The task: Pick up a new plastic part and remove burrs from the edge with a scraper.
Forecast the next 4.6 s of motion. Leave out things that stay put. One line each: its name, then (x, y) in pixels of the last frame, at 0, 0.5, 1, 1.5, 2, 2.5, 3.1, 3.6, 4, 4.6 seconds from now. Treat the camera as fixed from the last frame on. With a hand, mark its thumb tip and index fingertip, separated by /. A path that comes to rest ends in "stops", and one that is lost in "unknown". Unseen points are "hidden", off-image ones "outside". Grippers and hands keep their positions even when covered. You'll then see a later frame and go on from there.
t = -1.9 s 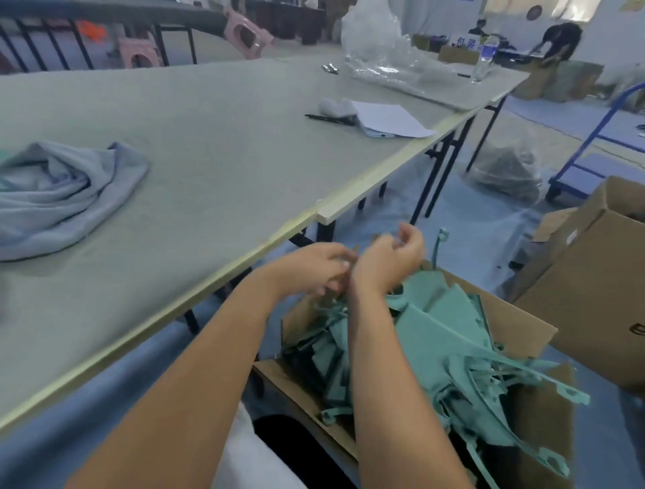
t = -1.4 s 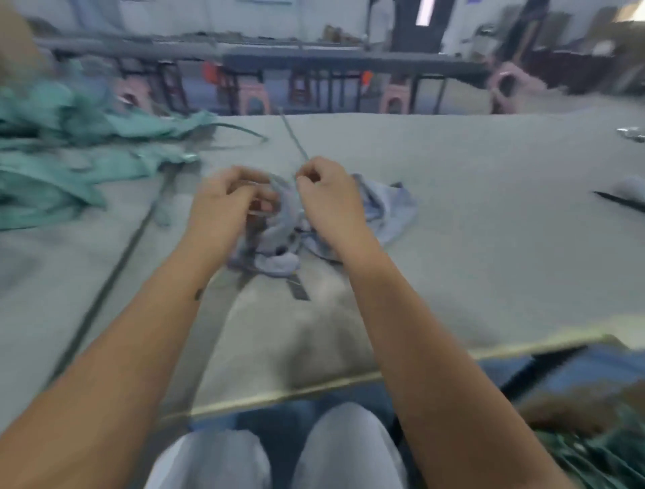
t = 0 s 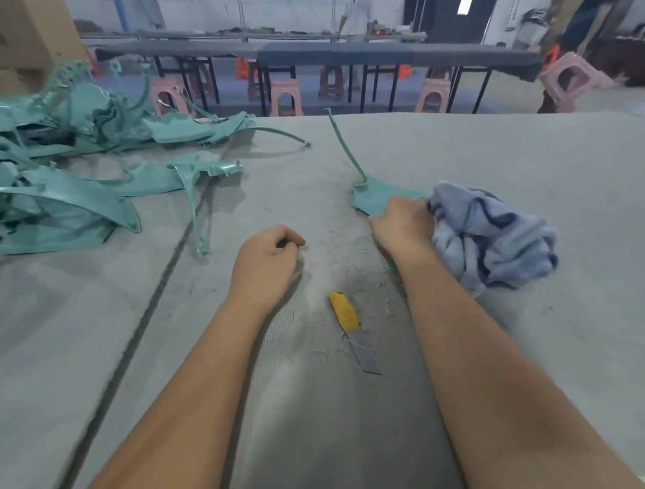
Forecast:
green plastic panel with curved arm: (381, 196) (327, 185) (294, 228) (293, 229) (293, 217) (296, 212) (288, 221) (279, 188) stops
yellow-handled scraper blade: (354, 332) (354, 332) (354, 327) (340, 249) (357, 193) (362, 195) (326, 203) (288, 251) (288, 254) (297, 251)
left hand: (286, 246)/(305, 246) (277, 211)/(279, 203) (273, 226)/(270, 211) (279, 232)/(273, 217) (274, 223)/(271, 210) (278, 223)/(275, 204) (293, 235)/(288, 218) (259, 211)/(276, 203) (262, 210)/(279, 203) (266, 214)/(279, 208)
right hand: (379, 216)/(393, 212) (376, 168)/(374, 181) (319, 323)/(360, 305) (337, 238)/(344, 244) (357, 208)/(371, 207) (364, 202)/(349, 213) (316, 218)/(306, 211) (292, 240)/(292, 265) (286, 253)/(285, 269) (298, 247)/(293, 261)

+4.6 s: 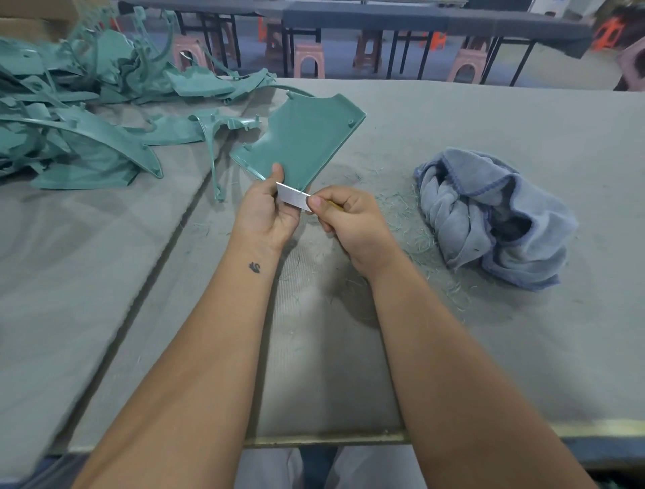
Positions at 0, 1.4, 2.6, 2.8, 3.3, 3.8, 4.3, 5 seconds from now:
green plastic panel with curved arm: (300, 138) (301, 142) (292, 164) stops
yellow-handled scraper blade: (309, 204) (319, 198) (373, 173) (365, 177) (344, 185) (337, 187) (330, 187) (322, 190)
left hand: (282, 164)/(295, 158) (287, 170)/(293, 164) (274, 178)/(281, 166) (275, 179)/(280, 168) (273, 177)/(280, 166) (272, 174)/(280, 163) (277, 175)/(287, 166) (278, 178)/(287, 171)
right hand: (310, 197)/(306, 208) (325, 193)/(319, 211) (371, 176)/(367, 173) (363, 175)/(357, 179) (344, 189)/(340, 200) (337, 190)/(333, 200) (328, 193)/(324, 200) (326, 195)/(324, 205)

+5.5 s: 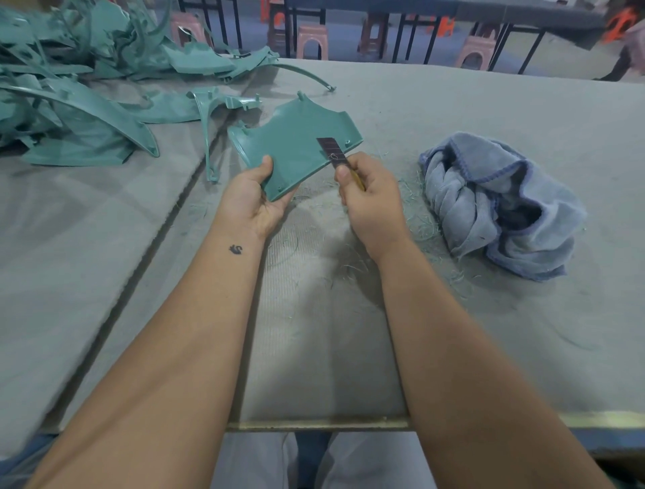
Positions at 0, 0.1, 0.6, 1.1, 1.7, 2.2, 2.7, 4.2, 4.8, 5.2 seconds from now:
green plastic panel with curved arm: (294, 141) (294, 142) (293, 141) (292, 140) (290, 141) (290, 142) (292, 141) (298, 158) (268, 126) (299, 78)
yellow-handled scraper blade: (342, 163) (342, 165) (341, 165) (332, 173) (336, 173) (334, 172) (322, 183) (404, 137) (360, 168) (381, 136)
left hand: (278, 158)/(287, 150) (278, 158)/(285, 150) (276, 157)/(285, 150) (276, 159)/(286, 148) (274, 159)/(282, 147) (273, 158)/(282, 146) (274, 158)/(283, 148) (266, 159)/(292, 146) (246, 146)/(230, 81) (275, 153)/(294, 144)
right hand: (342, 171)/(337, 181) (339, 173)/(335, 184) (340, 173)/(338, 185) (330, 180)/(331, 196) (335, 179)/(335, 194) (332, 178)/(332, 192) (323, 188)/(322, 203) (371, 161)/(386, 142) (362, 164)/(368, 170) (353, 127)/(360, 168)

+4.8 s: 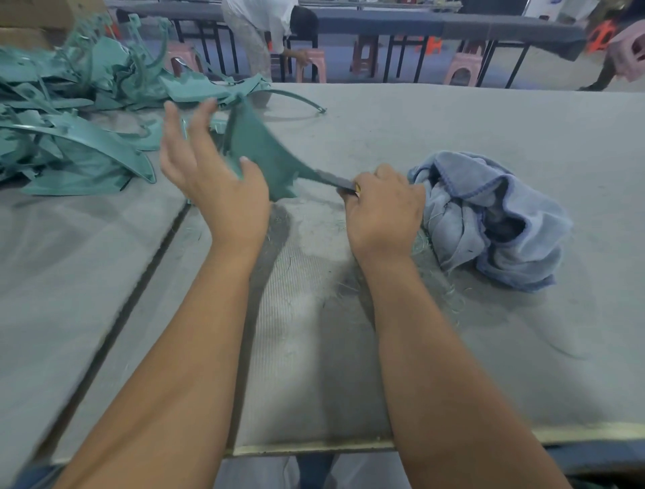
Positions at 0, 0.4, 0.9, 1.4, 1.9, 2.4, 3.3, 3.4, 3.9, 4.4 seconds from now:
green plastic panel with curved arm: (258, 151) (284, 107) (299, 161) (324, 147) (357, 136) (367, 150) (363, 159) (365, 155) (372, 161) (375, 157)
yellow-handled scraper blade: (349, 187) (366, 157) (345, 174) (338, 177) (317, 194) (315, 197) (339, 178) (319, 190) (317, 196) (313, 198)
left hand: (237, 172)/(219, 112) (265, 176)/(282, 168) (331, 211)/(338, 200) (308, 198)/(325, 185) (297, 171)/(320, 195) (326, 197)/(327, 207) (323, 195)/(327, 202) (326, 197)/(326, 202) (307, 195)/(322, 207) (305, 206)/(316, 214)
right hand: (350, 183)/(357, 188) (339, 149)/(348, 188) (342, 158)/(317, 181) (339, 175)/(333, 195) (321, 184)/(321, 207) (319, 195)/(317, 212) (340, 177)/(337, 197) (322, 186)/(324, 205) (320, 191)/(320, 210) (317, 192)/(320, 212)

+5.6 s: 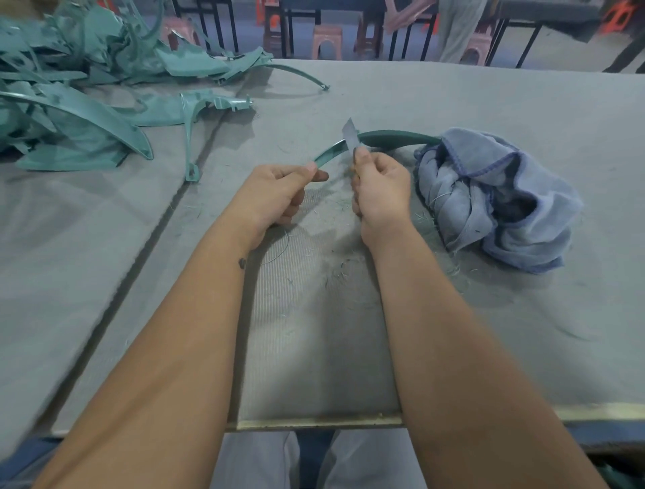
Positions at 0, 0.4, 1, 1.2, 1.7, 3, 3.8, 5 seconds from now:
green plastic panel with curved arm: (388, 139) (374, 148) (368, 151) (353, 149) (346, 146) (333, 152) (334, 153) (342, 157)
yellow-handled scraper blade: (356, 152) (356, 154) (361, 156) (383, 155) (398, 157) (364, 162) (375, 167) (377, 167)
left hand: (311, 162)/(326, 176) (297, 174)/(315, 175) (313, 159)/(320, 170) (293, 152)/(304, 166) (300, 151)/(294, 137) (308, 151)/(302, 157) (302, 148)/(298, 153) (320, 156)/(296, 172)
right hand: (363, 149)/(355, 169) (358, 152)/(352, 172) (364, 154)/(355, 170) (388, 154)/(377, 164) (405, 151)/(381, 160) (366, 161)/(361, 184) (378, 165)/(375, 181) (378, 165)/(377, 185)

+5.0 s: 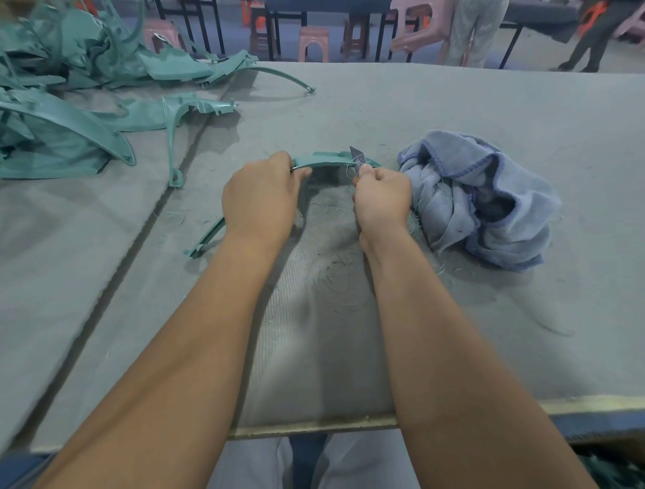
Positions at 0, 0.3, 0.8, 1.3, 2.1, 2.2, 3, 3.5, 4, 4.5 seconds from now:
green plastic panel with curved arm: (326, 159) (327, 159) (326, 160) (324, 155) (324, 154) (322, 153) (315, 151) stops
yellow-handled scraper blade: (362, 169) (361, 169) (358, 169) (366, 159) (322, 168) (330, 168) (350, 159) (336, 158) stops
left hand: (304, 159)/(281, 175) (306, 160)/(282, 176) (304, 161)/(280, 176) (308, 157)/(282, 168) (298, 157)/(282, 173) (295, 156)/(280, 171) (289, 156)/(277, 172) (292, 157)/(281, 174) (298, 161)/(282, 174) (297, 161)/(280, 175)
right hand: (363, 166)/(362, 187) (361, 166)/(359, 184) (358, 169)/(357, 186) (365, 161)/(358, 167) (329, 167)/(327, 184) (338, 170)/(334, 181) (347, 164)/(345, 170) (339, 162)/(341, 162) (336, 166)/(338, 167) (339, 169)/(339, 170)

